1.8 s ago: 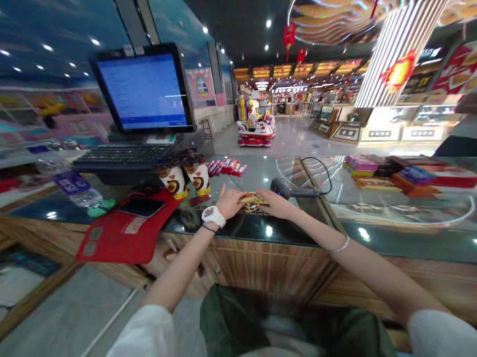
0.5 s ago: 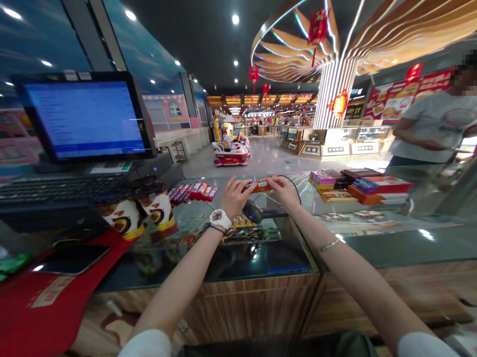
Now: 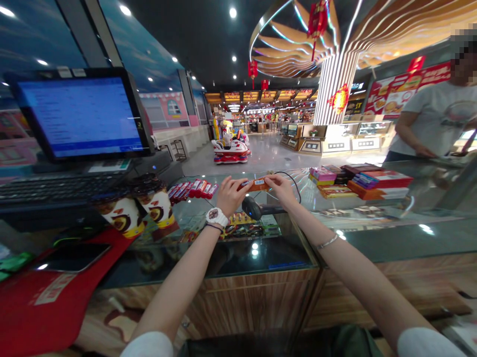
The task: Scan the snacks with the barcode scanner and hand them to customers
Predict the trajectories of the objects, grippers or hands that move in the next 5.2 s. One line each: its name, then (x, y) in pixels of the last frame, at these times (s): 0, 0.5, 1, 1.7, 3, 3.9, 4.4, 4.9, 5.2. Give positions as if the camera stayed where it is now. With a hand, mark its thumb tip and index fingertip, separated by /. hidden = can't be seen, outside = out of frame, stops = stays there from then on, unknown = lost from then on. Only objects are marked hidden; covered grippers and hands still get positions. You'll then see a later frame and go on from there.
orange snack bar: (257, 184) (254, 182) (244, 181) (233, 182) (233, 183) (234, 181) (239, 180) (248, 181) (255, 187)
black handheld barcode scanner: (254, 208) (254, 208) (251, 209) (253, 193) (257, 184) (249, 199) (245, 208) stops
left hand: (244, 191)/(253, 183) (243, 190)/(249, 182) (236, 189)/(241, 181) (228, 190)/(231, 181) (227, 191)/(230, 183) (228, 190)/(232, 181) (232, 188)/(235, 179) (239, 190)/(245, 180) (250, 194)/(256, 184)
right hand: (264, 178)/(263, 180) (262, 184)/(261, 177) (261, 218)/(254, 201) (255, 205)/(257, 198) (258, 195)/(262, 190) (258, 210)/(252, 198) (253, 221)/(247, 207) (258, 192)/(253, 175) (260, 195)/(252, 181)

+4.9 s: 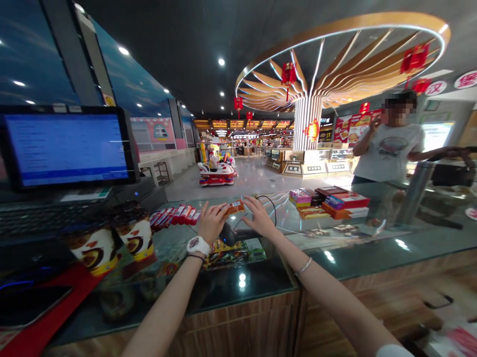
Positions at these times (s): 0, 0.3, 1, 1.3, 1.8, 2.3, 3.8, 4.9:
orange snack bar: (234, 207) (241, 213) (303, 213) (316, 209) (313, 204) (311, 204) (310, 208) (310, 208)
left hand: (226, 216)/(231, 206) (235, 219)/(242, 209) (291, 220)/(297, 214) (305, 217)/(309, 213) (307, 206)/(310, 203) (307, 207)/(309, 204) (308, 212)/(305, 203) (203, 225)/(202, 214)
right hand: (243, 217)/(238, 201) (246, 221)/(238, 207) (311, 218)/(305, 208) (322, 216)/(318, 207) (322, 218)/(315, 204) (316, 216)/(313, 204) (316, 216)/(313, 203) (208, 226)/(201, 210)

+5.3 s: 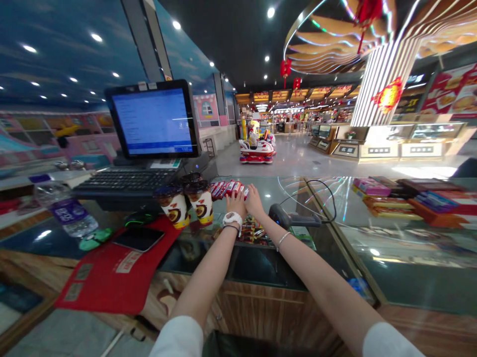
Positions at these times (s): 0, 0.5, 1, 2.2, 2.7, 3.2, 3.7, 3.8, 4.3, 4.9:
purple candy stick pack: (245, 187) (245, 187) (243, 201) (259, 192) (289, 187) (289, 181) (300, 185) (300, 186) (289, 185) (288, 189)
left hand: (244, 205)/(245, 193) (245, 206)/(248, 196) (241, 205)/(238, 201) (253, 195)/(257, 187) (280, 189)/(286, 182) (282, 193)/(289, 179) (288, 200)/(291, 186) (288, 198)/(290, 187) (280, 191)/(282, 183) (283, 194)/(284, 186)
right hand: (249, 200)/(246, 187) (251, 202)/(245, 188) (255, 206)/(246, 192) (267, 194)/(263, 191) (293, 193)/(289, 183) (288, 192)/(290, 186) (289, 191)/(294, 188) (288, 192)/(293, 188) (292, 192)/(299, 172) (293, 192)/(290, 187)

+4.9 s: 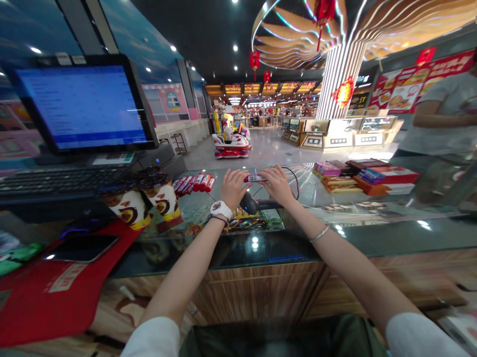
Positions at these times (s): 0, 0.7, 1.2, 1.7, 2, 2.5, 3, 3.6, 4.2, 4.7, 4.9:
black handheld barcode scanner: (251, 203) (251, 203) (248, 202) (253, 196) (261, 185) (261, 185) (260, 186) (254, 193) (246, 208) (242, 203) (240, 202)
purple candy stick pack: (254, 178) (254, 179) (251, 177) (244, 175) (240, 176) (238, 177) (238, 177) (239, 176) (247, 175) (273, 176) (294, 180)
left hand: (250, 184)/(251, 175) (247, 183)/(247, 177) (242, 182)/(244, 176) (236, 180)/(237, 174) (235, 181)/(235, 176) (233, 182)/(233, 178) (233, 182)/(233, 178) (233, 182)/(233, 176) (240, 181)/(241, 175) (266, 181)/(267, 176) (287, 185)/(289, 179)
right hand: (259, 181)/(256, 176) (259, 184)/(256, 174) (261, 217)/(253, 197) (265, 206)/(259, 195) (269, 195)/(268, 187) (267, 195)/(269, 190) (268, 196)/(268, 190) (267, 205)/(259, 193) (259, 216)/(250, 204) (289, 184)/(285, 169) (306, 185)/(303, 173)

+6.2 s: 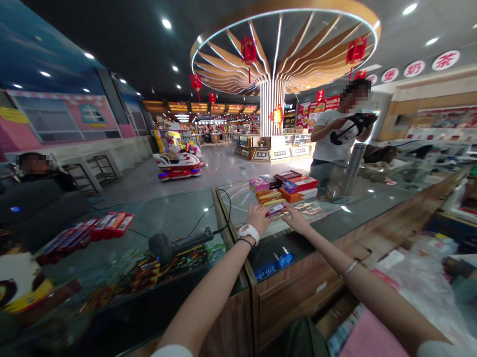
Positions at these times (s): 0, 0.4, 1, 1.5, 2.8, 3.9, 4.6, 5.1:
red candy stick pack: (125, 224) (125, 224) (125, 224) (125, 224) (125, 224) (125, 224) (140, 219) (165, 217)
left hand: (271, 219)/(271, 216) (276, 218)/(276, 207) (277, 216)/(276, 210) (271, 218)/(269, 209) (118, 238)/(116, 226) (115, 240)/(120, 231) (137, 230)/(148, 217) (160, 227)/(165, 217)
right hand: (281, 217)/(279, 214) (287, 215)/(284, 210) (286, 214)/(283, 205) (284, 215)/(282, 204) (157, 229)/(142, 218) (138, 237)/(116, 227) (152, 214)/(143, 213) (174, 218)/(165, 213)

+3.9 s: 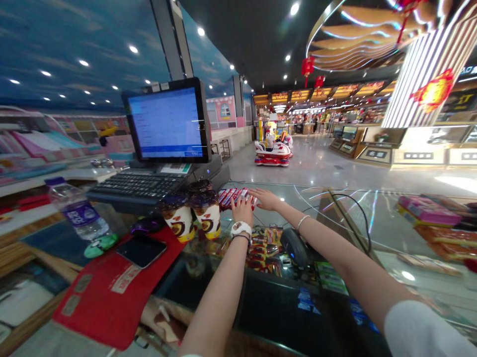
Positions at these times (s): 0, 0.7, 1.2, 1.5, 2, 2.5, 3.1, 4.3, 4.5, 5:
red candy stick pack: (253, 201) (272, 194) (305, 206) (314, 215) (320, 212) (312, 222) (316, 220) (316, 217) (307, 210) (294, 205)
left hand: (249, 203)/(251, 197) (269, 203)/(276, 194) (297, 212)/(302, 203) (305, 218)/(310, 210) (303, 213)/(308, 205) (302, 215)/(310, 209) (302, 216)/(315, 206) (303, 216)/(305, 210) (295, 209)/(295, 204) (283, 207)/(284, 202)
right hand: (259, 205)/(247, 192) (280, 193)/(272, 189) (311, 208)/(303, 199) (316, 217)/(311, 206) (322, 217)/(323, 212) (317, 223)/(313, 216) (321, 219)/(317, 209) (322, 218)/(319, 211) (318, 227)/(313, 212) (312, 263)/(299, 235)

